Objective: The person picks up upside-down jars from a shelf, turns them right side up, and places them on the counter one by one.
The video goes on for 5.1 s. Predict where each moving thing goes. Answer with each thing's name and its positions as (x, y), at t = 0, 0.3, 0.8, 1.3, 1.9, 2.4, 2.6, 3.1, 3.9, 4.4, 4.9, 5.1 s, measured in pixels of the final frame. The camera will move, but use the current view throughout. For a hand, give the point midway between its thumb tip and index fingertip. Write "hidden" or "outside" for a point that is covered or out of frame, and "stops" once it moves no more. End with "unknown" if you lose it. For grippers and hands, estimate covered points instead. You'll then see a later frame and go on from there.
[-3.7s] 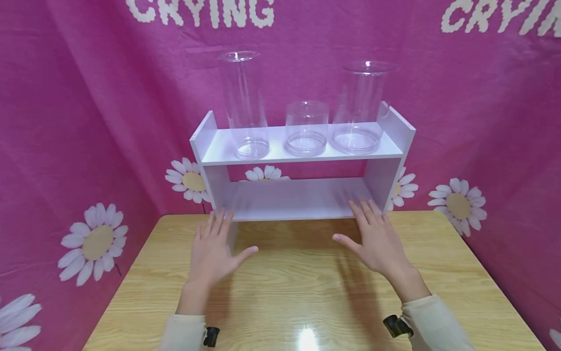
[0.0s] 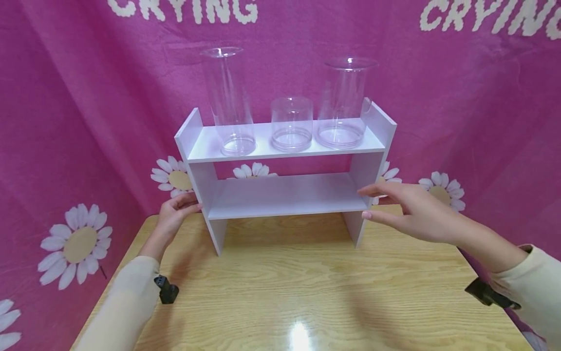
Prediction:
wide medium-height clear plastic jar: (345, 103) (345, 103) (345, 103) (345, 103) (345, 103) (345, 103) (345, 103) (344, 103) (355, 96) (358, 102) (349, 124) (346, 136)
right hand: (361, 204) (369, 192) (384, 173) (396, 125) (383, 87) (369, 71) (365, 73) (352, 74) (362, 66) (367, 70) (358, 92) (356, 103)

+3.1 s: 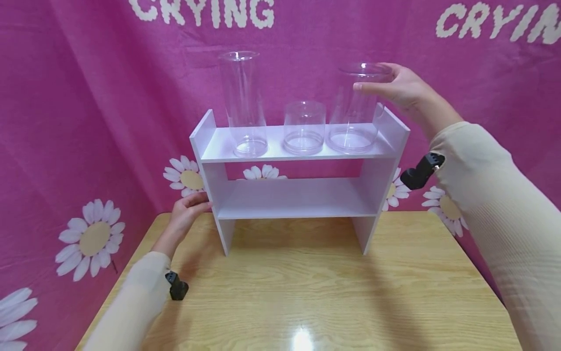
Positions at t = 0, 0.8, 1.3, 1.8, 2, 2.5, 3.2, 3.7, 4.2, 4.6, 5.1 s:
wide medium-height clear plastic jar: (358, 107) (369, 101) (372, 107) (363, 128) (359, 141) (354, 167) (342, 202) (335, 217) (320, 224) (313, 229) (308, 234)
left hand: (217, 197) (218, 197) (218, 197) (217, 197) (217, 197) (217, 197) (214, 219) (240, 232) (272, 236) (288, 244) (296, 251)
right hand: (366, 79) (376, 71) (382, 75) (372, 97) (370, 108) (365, 138) (352, 177) (344, 193) (331, 198) (325, 203) (321, 207)

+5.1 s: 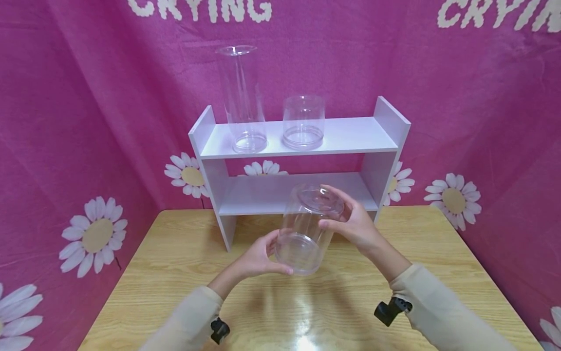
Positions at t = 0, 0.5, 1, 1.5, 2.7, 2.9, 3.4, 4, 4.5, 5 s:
wide medium-height clear plastic jar: (309, 229) (309, 229) (303, 234) (309, 243) (319, 246) (326, 253) (332, 261) (338, 264) stops
left hand: (296, 246) (291, 243) (281, 242) (288, 245) (285, 240) (268, 232) (230, 216) (218, 202) (217, 198) (219, 195)
right hand: (321, 202) (326, 203) (335, 214) (302, 241) (306, 248) (315, 250) (328, 255) (340, 253) (347, 252) (347, 251)

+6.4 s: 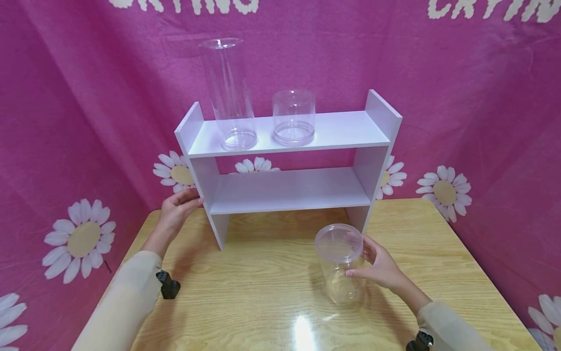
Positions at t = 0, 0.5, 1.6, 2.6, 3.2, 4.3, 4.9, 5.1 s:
wide medium-height clear plastic jar: (342, 263) (341, 262) (352, 257) stops
right hand: (348, 248) (346, 248) (359, 249) (369, 248) (372, 232) (348, 197) (339, 164) (338, 153)

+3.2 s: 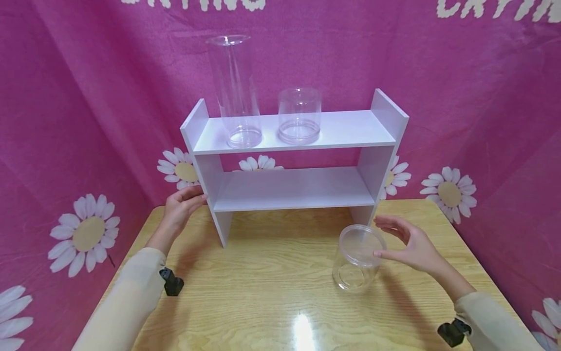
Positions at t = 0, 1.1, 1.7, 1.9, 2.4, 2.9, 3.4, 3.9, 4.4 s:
right hand: (376, 232) (353, 196) (344, 163) (344, 152) (337, 128) (325, 106) (316, 99) (308, 99) (306, 105)

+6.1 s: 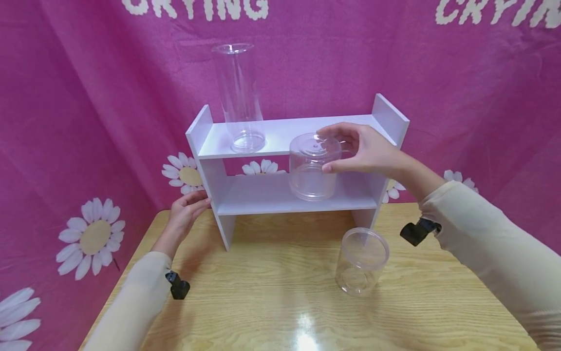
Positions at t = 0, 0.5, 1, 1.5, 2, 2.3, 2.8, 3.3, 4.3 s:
short clear plastic jar: (314, 167) (320, 189) (322, 208) (319, 225) (314, 239) (310, 242) (301, 246) (297, 251) (295, 254)
left hand: (215, 195) (215, 198) (211, 212) (232, 246) (257, 248) (271, 247) (285, 248) (292, 256) (289, 257)
right hand: (322, 153) (328, 175) (329, 193) (325, 209) (321, 222) (317, 227) (308, 231) (304, 236) (304, 241)

